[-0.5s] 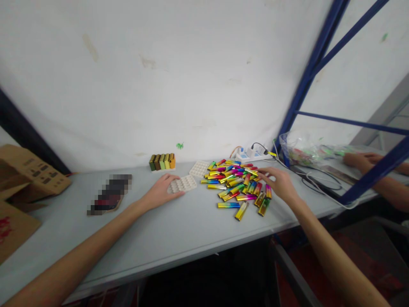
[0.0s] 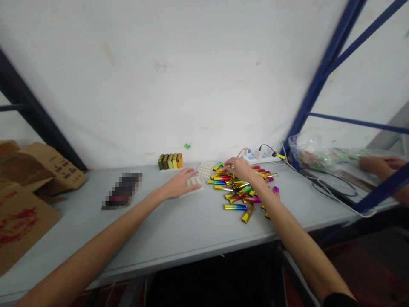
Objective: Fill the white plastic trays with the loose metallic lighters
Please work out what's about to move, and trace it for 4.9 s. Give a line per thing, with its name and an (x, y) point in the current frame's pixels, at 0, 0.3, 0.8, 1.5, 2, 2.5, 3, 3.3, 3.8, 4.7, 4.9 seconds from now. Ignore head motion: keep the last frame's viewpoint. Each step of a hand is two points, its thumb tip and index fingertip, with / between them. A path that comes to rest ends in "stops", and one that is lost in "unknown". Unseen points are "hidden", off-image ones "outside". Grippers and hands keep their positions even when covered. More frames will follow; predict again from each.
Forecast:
white plastic tray: (195, 182) (193, 183) (176, 171) (189, 181) (192, 177) stops
white plastic tray: (206, 169) (203, 171) (187, 181) (191, 198) (196, 192) stops
blue and gold metallic lighter: hidden hidden hidden hidden hidden hidden (212, 160) (212, 166) (208, 170) (208, 175) (208, 174)
left hand: (200, 186)/(198, 174) (194, 193)/(193, 175) (178, 177)/(174, 170) (189, 195)/(187, 181) (191, 187)/(194, 177) (187, 202)/(187, 178) (192, 203)/(192, 182) (191, 207)/(192, 185) (192, 206)/(191, 185) (191, 209)/(190, 182) (190, 209)/(189, 181)
right hand: (224, 167)/(223, 166) (205, 175)/(204, 168) (189, 186)/(190, 182) (192, 211)/(184, 204) (224, 186)/(225, 187) (227, 205)/(227, 204) (209, 160)/(207, 161) (206, 167)/(204, 166) (205, 164)/(205, 171) (201, 173)/(207, 183) (199, 171)/(206, 182)

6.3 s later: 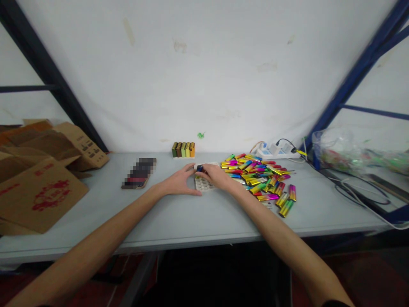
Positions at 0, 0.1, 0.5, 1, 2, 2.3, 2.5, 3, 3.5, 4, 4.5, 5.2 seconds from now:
white plastic tray: (206, 167) (206, 167) (194, 163) stops
white plastic tray: (206, 182) (206, 182) (208, 185) (211, 182) (216, 186) stops
silver and gold metallic lighter: hidden hidden hidden hidden (228, 163) (225, 165) (221, 168) (223, 167) (221, 164) (206, 175) stops
left hand: (200, 196)/(202, 170) (198, 198)/(201, 170) (189, 175)/(188, 163) (193, 177)/(191, 171) (203, 196)/(202, 182) (207, 198)/(204, 183) stops
right hand: (196, 175)/(199, 174) (195, 175)/(198, 175) (195, 178)/(200, 178) (216, 167)/(216, 166) (226, 165)/(227, 163) (224, 161)/(225, 163) (220, 162)/(219, 164) (217, 162)/(226, 175) (217, 162)/(221, 170) (211, 169)/(215, 176) (205, 177)/(209, 178) (233, 171)/(235, 170)

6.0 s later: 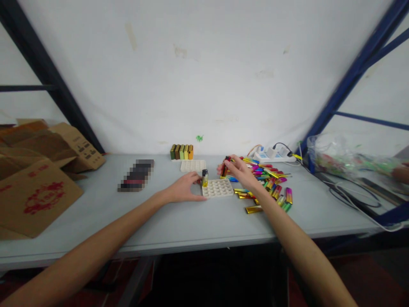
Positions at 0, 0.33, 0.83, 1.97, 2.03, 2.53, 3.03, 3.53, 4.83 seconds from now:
red and gold metallic lighter: (226, 166) (225, 166) (226, 172) (208, 183) stops
blue and gold metallic lighter: hidden hidden hidden hidden hidden hidden (242, 168) (236, 162) (225, 171)
right hand: (226, 163)/(225, 165) (220, 162)/(220, 166) (219, 170)/(226, 177) (205, 178)/(213, 184) (204, 179)/(212, 184) (217, 171)/(221, 176) (239, 171)/(238, 168) (232, 162)/(233, 160) (223, 161)/(226, 176)

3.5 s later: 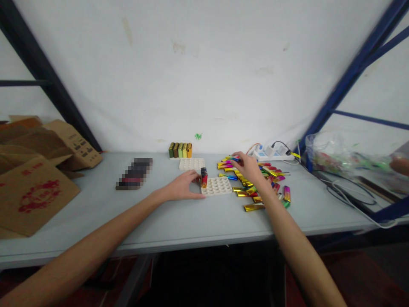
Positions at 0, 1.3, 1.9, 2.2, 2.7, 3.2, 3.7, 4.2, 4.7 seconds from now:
blue and gold metallic lighter: (235, 160) (223, 170) (221, 168) (214, 175) (208, 182) (205, 184) stops
right hand: (231, 161)/(232, 158) (222, 159)/(225, 175) (220, 157)/(212, 166) (211, 170)/(213, 170) (205, 179)/(211, 182) (202, 187)/(211, 187) (234, 164)/(233, 164) (224, 167)/(223, 165) (223, 159)/(224, 161)

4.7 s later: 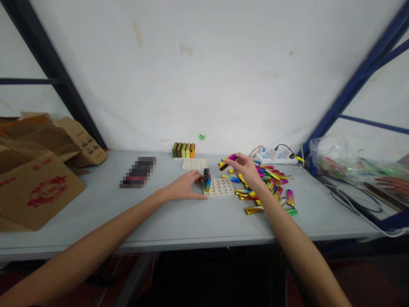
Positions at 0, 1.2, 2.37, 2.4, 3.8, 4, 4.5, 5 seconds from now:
magenta and gold metallic lighter: (228, 162) (227, 171) (212, 185) (212, 185) (208, 188) stops
red and gold metallic lighter: hidden hidden hidden hidden (241, 165) (238, 160) (230, 166) (226, 169)
right hand: (226, 160)/(227, 162) (225, 162)/(229, 176) (210, 185)/(219, 185) (210, 185)/(219, 185) (241, 167)/(243, 169) (241, 160)/(241, 161) (230, 155)/(230, 161) (224, 158)/(225, 175)

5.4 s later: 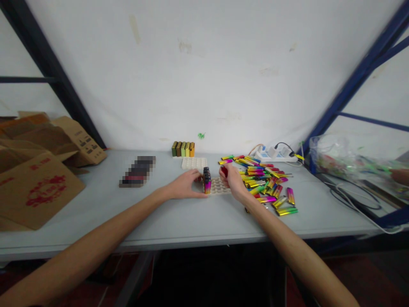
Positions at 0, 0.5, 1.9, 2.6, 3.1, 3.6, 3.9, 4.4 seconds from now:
red and gold metallic lighter: (224, 172) (220, 169) (211, 174) stops
silver and gold metallic lighter: hidden hidden hidden hidden (259, 173) (223, 162) (226, 166) (228, 164)
right hand: (222, 165)/(226, 176) (219, 163)/(216, 166) (210, 177)/(211, 175) (261, 182)/(257, 183) (256, 173)/(253, 174) (223, 158)/(225, 163) (223, 163)/(227, 166) (224, 159)/(228, 165)

